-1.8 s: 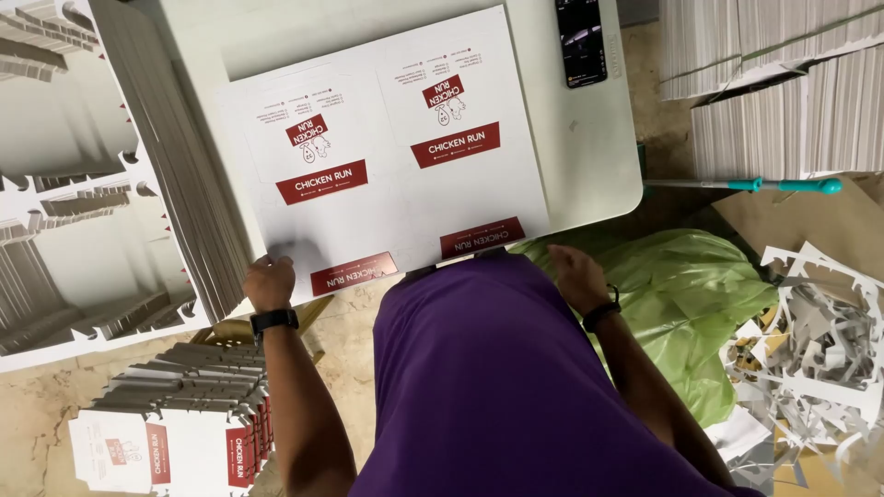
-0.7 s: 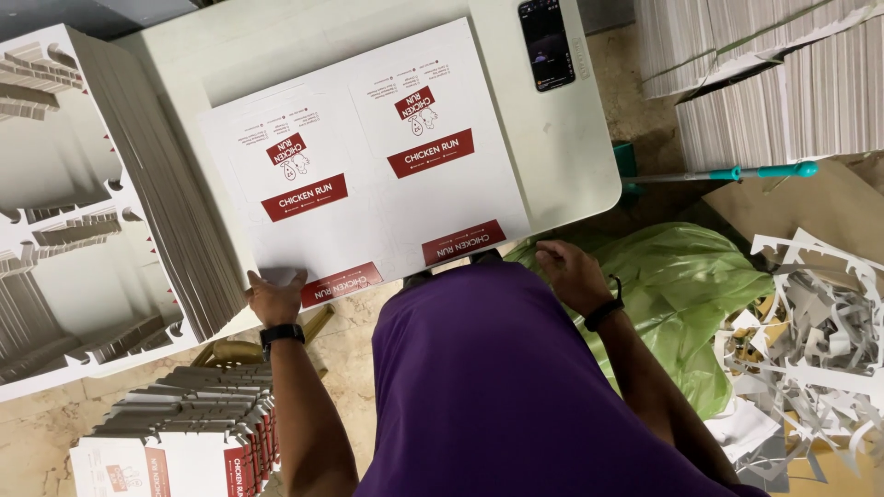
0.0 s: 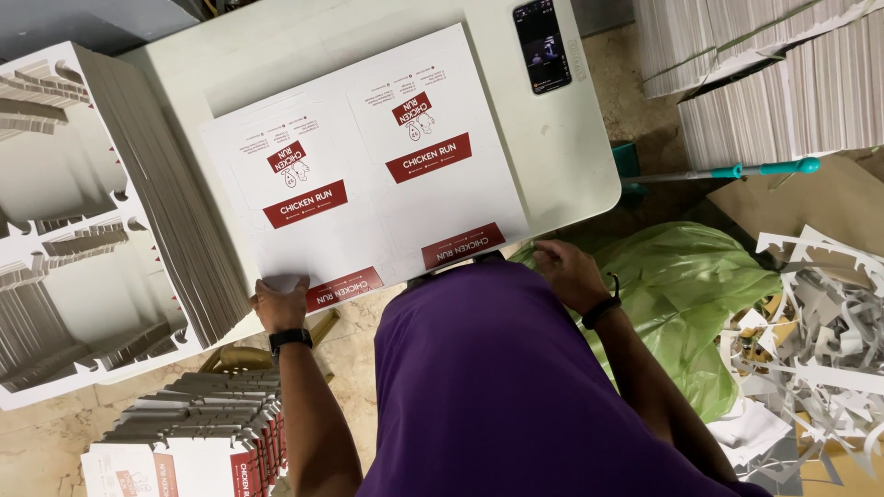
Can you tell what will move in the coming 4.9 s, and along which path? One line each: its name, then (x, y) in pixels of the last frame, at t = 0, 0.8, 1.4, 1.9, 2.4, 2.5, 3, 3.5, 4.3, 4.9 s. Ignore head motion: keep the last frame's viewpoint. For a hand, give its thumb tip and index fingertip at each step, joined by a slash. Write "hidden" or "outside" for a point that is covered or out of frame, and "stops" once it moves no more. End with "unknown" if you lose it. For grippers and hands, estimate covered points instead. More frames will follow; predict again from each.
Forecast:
batch of white Chicken Run die-cut sheets: (366, 178) (366, 178) (365, 179) (371, 180) (365, 182) (365, 181) (373, 192) (363, 208) stops
left hand: (308, 280)/(262, 282) (308, 280)/(265, 282) (290, 266)/(269, 269) (286, 285)/(265, 286) (265, 276)/(251, 285) (279, 270)/(267, 285) (278, 308)/(273, 366) (273, 310)/(277, 314) (441, 271)/(443, 276) (441, 271)/(443, 280)
right hand: (535, 250)/(532, 245) (530, 250)/(528, 243) (530, 250)/(531, 244) (512, 251)/(516, 244) (508, 246)/(517, 231) (512, 237)/(526, 211) (522, 193)/(537, 189) (493, 218)/(506, 221) (490, 238)/(492, 224) (454, 271)/(399, 226)

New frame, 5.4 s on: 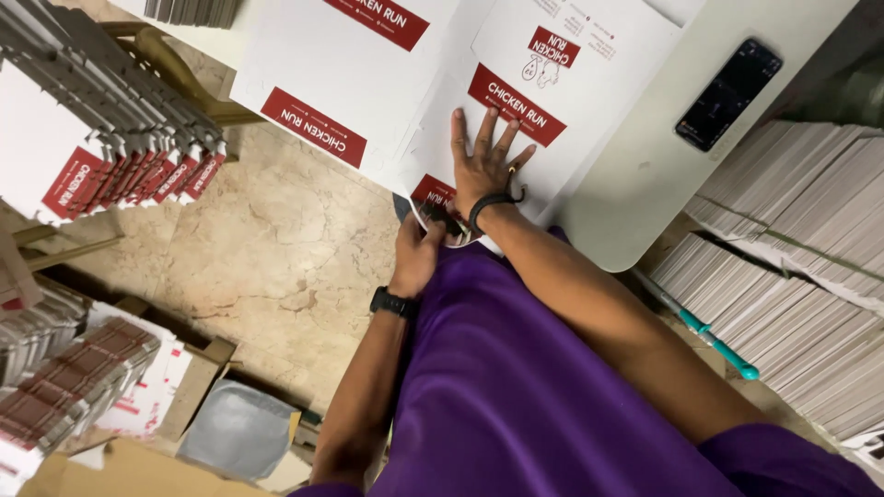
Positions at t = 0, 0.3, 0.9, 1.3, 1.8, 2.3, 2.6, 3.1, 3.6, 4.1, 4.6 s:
batch of white Chicken Run die-cut sheets: (445, 66) (438, 53) (437, 54) (436, 57) (443, 55) (458, 51) (467, 39) (461, 42) (461, 39) (453, 53) (458, 51)
left hand: (435, 223)/(439, 217) (440, 210)/(437, 204) (438, 204)/(422, 207) (446, 204)/(434, 206) (537, 173)/(550, 117) (564, 175)/(615, 67) (601, 121)/(615, 60) (600, 90)/outside (593, 91)/outside (540, 199)/(568, 96) (546, 202)/(563, 109)
right hand: (465, 198)/(460, 113) (465, 181)/(451, 113) (569, 122)/(611, 99) (573, 96)/(605, 109) (607, 87)/(606, 103) (605, 88)/(603, 108) (630, 69)/(622, 84) (618, 78)/(620, 90) (601, 106)/(605, 113) (557, 171)/(562, 173) (588, 139)/(600, 140)

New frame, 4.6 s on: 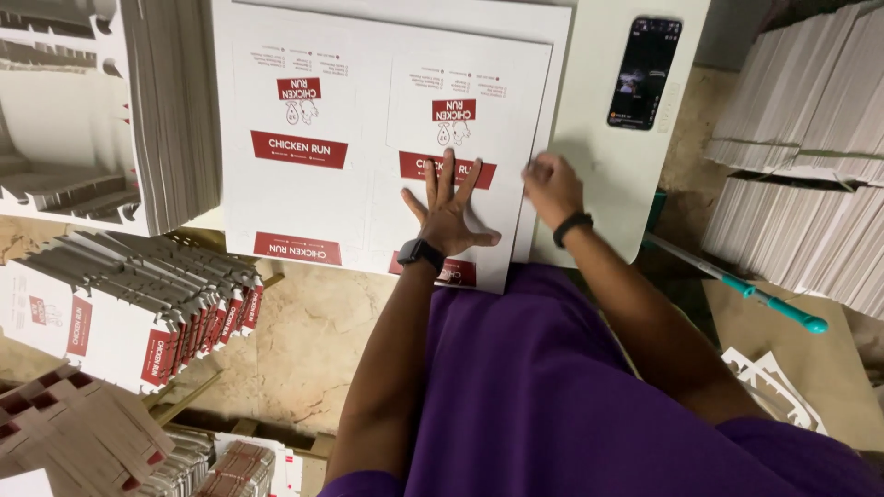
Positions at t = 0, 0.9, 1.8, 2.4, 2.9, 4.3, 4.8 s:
left hand: (499, 243)/(479, 161) (462, 102)/(417, 66) (499, 84)/(404, 42) (519, 110)/(434, 44) (513, 114)/(429, 47) (513, 109)/(426, 41) (497, 113)/(430, 51)
right hand: (518, 172)/(535, 164) (484, 44)/(493, 34) (527, 60)/(543, 67) (522, 123)/(529, 133) (521, 129)/(527, 137) (515, 128)/(529, 132) (513, 150)/(530, 155)

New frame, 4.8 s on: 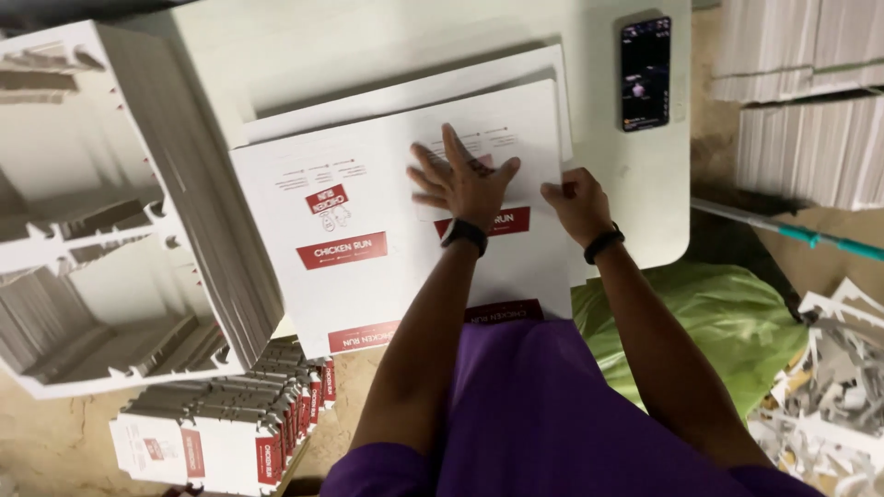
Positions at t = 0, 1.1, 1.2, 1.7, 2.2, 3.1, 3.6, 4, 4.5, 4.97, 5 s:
batch of white Chicken Run die-cut sheets: (409, 229) (403, 227) (402, 226) (396, 243) (408, 226) (395, 228) (404, 231) (417, 231) (413, 233) stops
left hand: (521, 160)/(441, 125) (423, 149)/(395, 130) (423, 149)/(395, 132) (427, 196)/(414, 182) (440, 143)/(417, 110) (477, 130)/(461, 114) (475, 127)/(464, 110) (476, 130)/(459, 107) (531, 149)/(505, 123) (524, 154)/(494, 123) (524, 154)/(494, 124)
right hand: (544, 186)/(560, 183) (407, 177)/(428, 204) (407, 176)/(424, 201) (426, 181)/(428, 202) (456, 137)/(452, 177) (450, 155)/(447, 173) (458, 168)/(463, 182) (524, 104)/(532, 89) (487, 105)/(490, 92) (487, 117)/(491, 106) (488, 117)/(492, 106)

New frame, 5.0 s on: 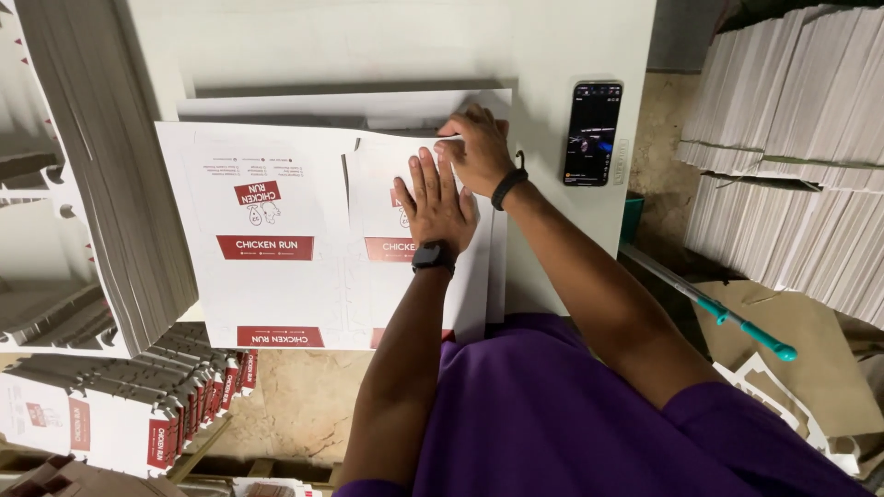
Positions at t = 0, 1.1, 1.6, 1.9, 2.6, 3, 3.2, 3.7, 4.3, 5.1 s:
left hand: (467, 191)/(441, 156) (463, 174)/(442, 142) (471, 200)/(473, 163) (473, 200)/(476, 163) (475, 267)/(465, 189) (477, 264)/(461, 200) (475, 269)/(465, 187) (480, 275)/(464, 184) (476, 277)/(459, 200) (475, 272)/(456, 214)
right hand: (437, 148)/(443, 137) (455, 155)/(453, 121) (479, 159)/(502, 159) (458, 228)/(463, 216) (477, 191)/(467, 196) (460, 216)/(458, 215) (495, 190)/(467, 186) (491, 181)/(472, 222) (478, 193)/(475, 242) (473, 245)/(451, 244)

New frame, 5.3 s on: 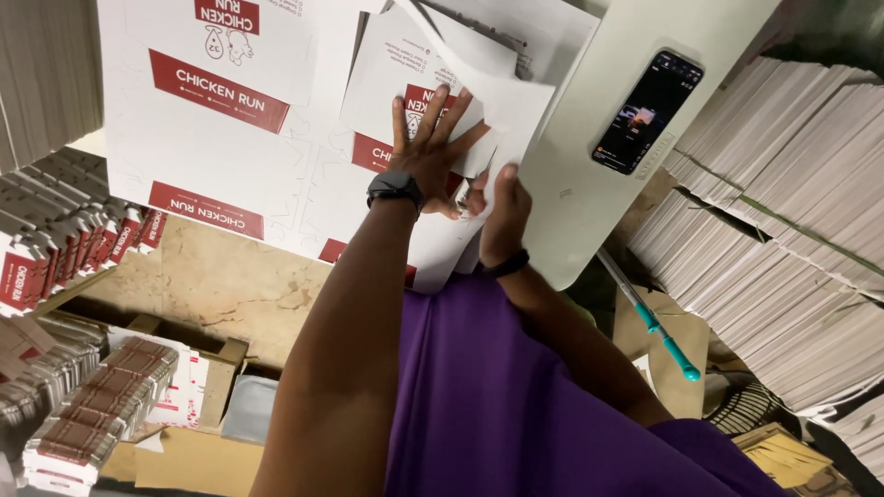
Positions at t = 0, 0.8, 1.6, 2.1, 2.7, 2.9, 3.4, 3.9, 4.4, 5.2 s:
batch of white Chicken Run die-cut sheets: (319, 126) (318, 126) (310, 132) (322, 131) (317, 139) (318, 141) (313, 144) (308, 127) (282, 120) (294, 140)
left hand: (457, 219)/(483, 125) (460, 221)/(467, 132) (443, 239)/(458, 140) (437, 261)/(454, 164) (442, 266)/(452, 167) (446, 269)/(454, 166) (383, 59)/outside (368, 23)/outside (309, 93)/(303, 89) (242, 220)/(201, 198)
right hand: (513, 167)/(479, 188) (497, 191)/(466, 215) (451, 235)/(484, 198) (456, 240)/(472, 243) (446, 265)/(462, 251) (441, 277)/(456, 261) (447, 261)/(465, 243) (460, 239)/(464, 239) (322, 133)/(331, 177) (358, 164)/(340, 177)

